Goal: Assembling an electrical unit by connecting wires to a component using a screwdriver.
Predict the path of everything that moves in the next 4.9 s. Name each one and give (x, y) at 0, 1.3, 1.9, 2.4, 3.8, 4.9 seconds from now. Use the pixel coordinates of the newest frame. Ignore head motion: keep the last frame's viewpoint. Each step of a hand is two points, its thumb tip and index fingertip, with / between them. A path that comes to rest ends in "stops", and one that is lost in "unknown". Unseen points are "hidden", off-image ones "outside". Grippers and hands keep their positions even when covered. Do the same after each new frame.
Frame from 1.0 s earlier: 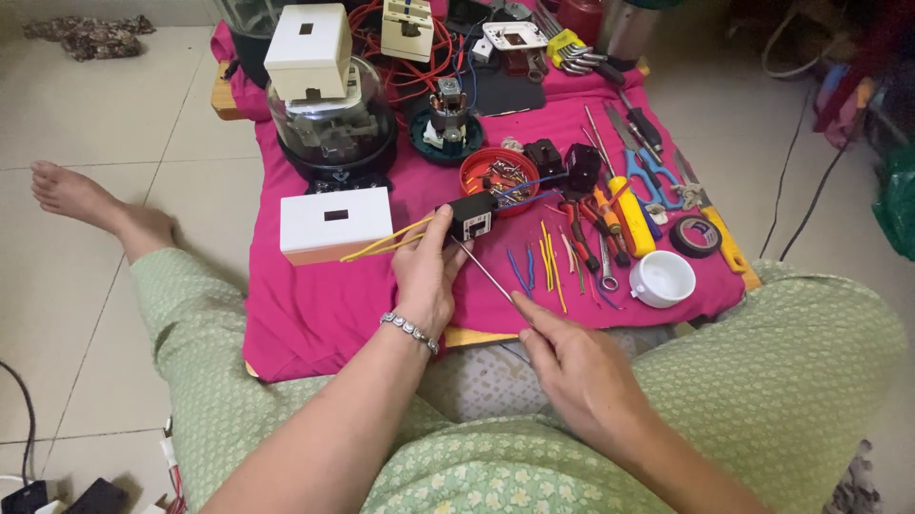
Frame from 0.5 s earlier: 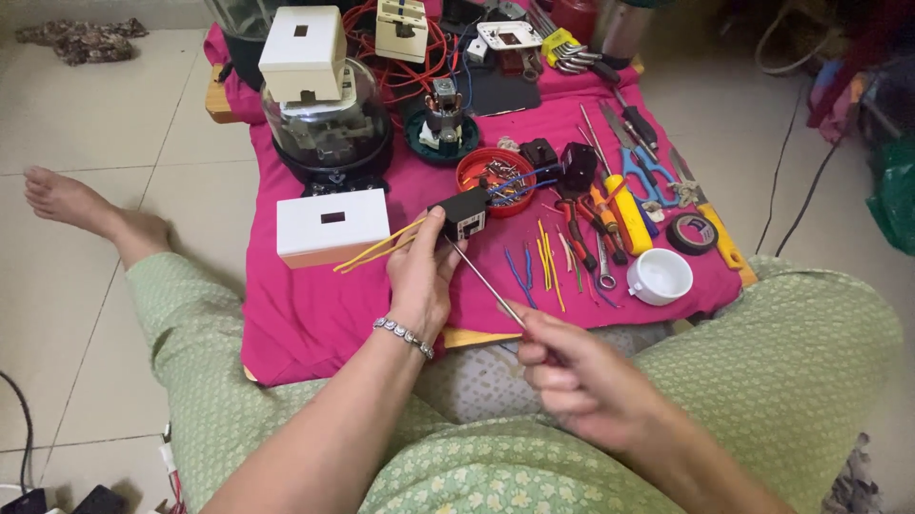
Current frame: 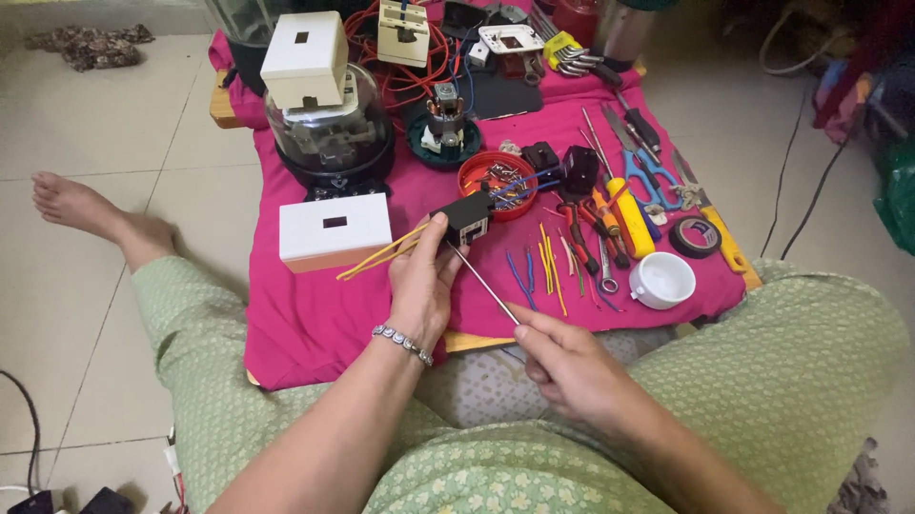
black circuit breaker with yellow and blue wires: (466, 218) (458, 212) (462, 214) (457, 207) (539, 224) (560, 232)
long screwdriver with red handle: (510, 316) (513, 317) (514, 314) (517, 324) (602, 211) (623, 206)
left hand: (437, 221)/(440, 217) (429, 218)/(431, 212) (433, 219)/(432, 213) (422, 213)/(429, 210) (496, 233)/(500, 239) (546, 271)/(516, 217)
right hand: (522, 333)/(501, 307) (539, 318)/(525, 351) (531, 327)/(505, 317) (537, 323)/(496, 328) (553, 220)/(578, 240) (572, 221)/(593, 237)

